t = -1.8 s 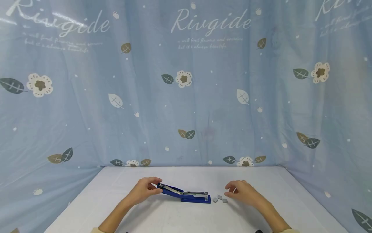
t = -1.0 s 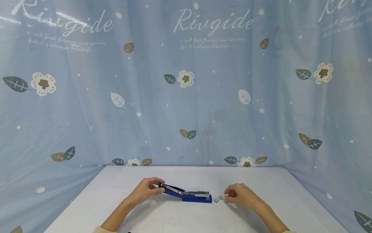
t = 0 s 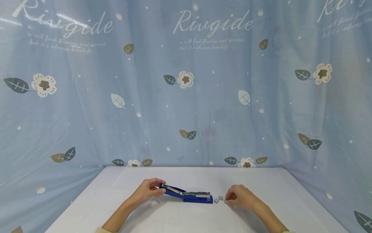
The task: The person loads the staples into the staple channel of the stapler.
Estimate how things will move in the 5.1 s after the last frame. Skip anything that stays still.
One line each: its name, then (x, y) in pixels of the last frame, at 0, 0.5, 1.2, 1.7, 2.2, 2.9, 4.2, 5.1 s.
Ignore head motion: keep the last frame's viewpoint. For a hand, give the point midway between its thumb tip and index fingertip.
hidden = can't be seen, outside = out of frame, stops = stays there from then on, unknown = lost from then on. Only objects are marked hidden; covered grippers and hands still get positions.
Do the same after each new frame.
short silver staple strip: (226, 201) (226, 201) (225, 201) (225, 199) (224, 196) (221, 192) (211, 191) (208, 193)
right hand: (227, 205) (227, 205) (227, 203) (227, 202) (226, 200) (222, 196) (212, 195) (208, 197)

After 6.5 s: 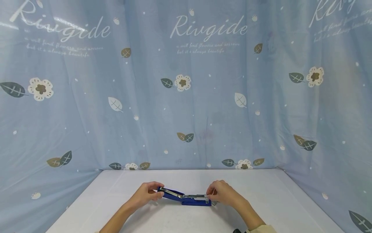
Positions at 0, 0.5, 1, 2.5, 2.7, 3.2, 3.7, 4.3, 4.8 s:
right hand: (206, 199) (206, 199) (206, 200) (213, 201) (214, 201) (215, 202) (217, 201) (219, 203) (220, 205)

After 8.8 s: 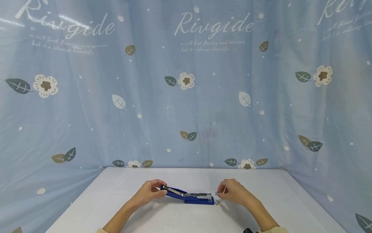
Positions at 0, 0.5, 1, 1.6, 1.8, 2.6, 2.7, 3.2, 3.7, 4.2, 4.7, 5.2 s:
short silver staple strip: (217, 194) (214, 191) (211, 190) (209, 192) (208, 193) (205, 194) stops
right hand: (217, 197) (213, 195) (211, 194) (208, 195) (207, 196) stops

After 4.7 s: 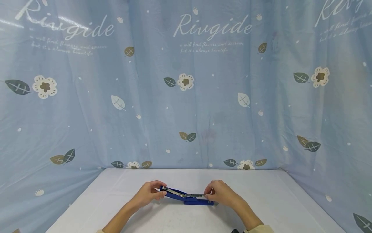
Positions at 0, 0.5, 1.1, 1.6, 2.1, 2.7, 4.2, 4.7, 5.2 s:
right hand: (204, 199) (206, 199) (209, 197) (216, 198) (217, 199) (216, 203) stops

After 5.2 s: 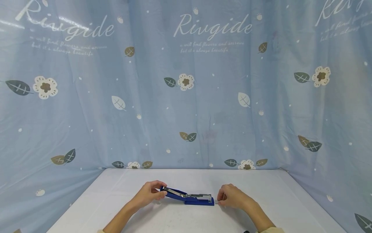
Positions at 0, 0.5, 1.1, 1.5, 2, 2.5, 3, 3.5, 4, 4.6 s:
short silver staple strip: (217, 203) (217, 202) (217, 197) (215, 195) (212, 196) (211, 196) (208, 195) (205, 195) (203, 195) (201, 195)
right hand: (218, 206) (218, 205) (218, 200) (216, 199) (213, 199) (211, 199) (208, 198) (206, 198) (203, 198) (201, 198)

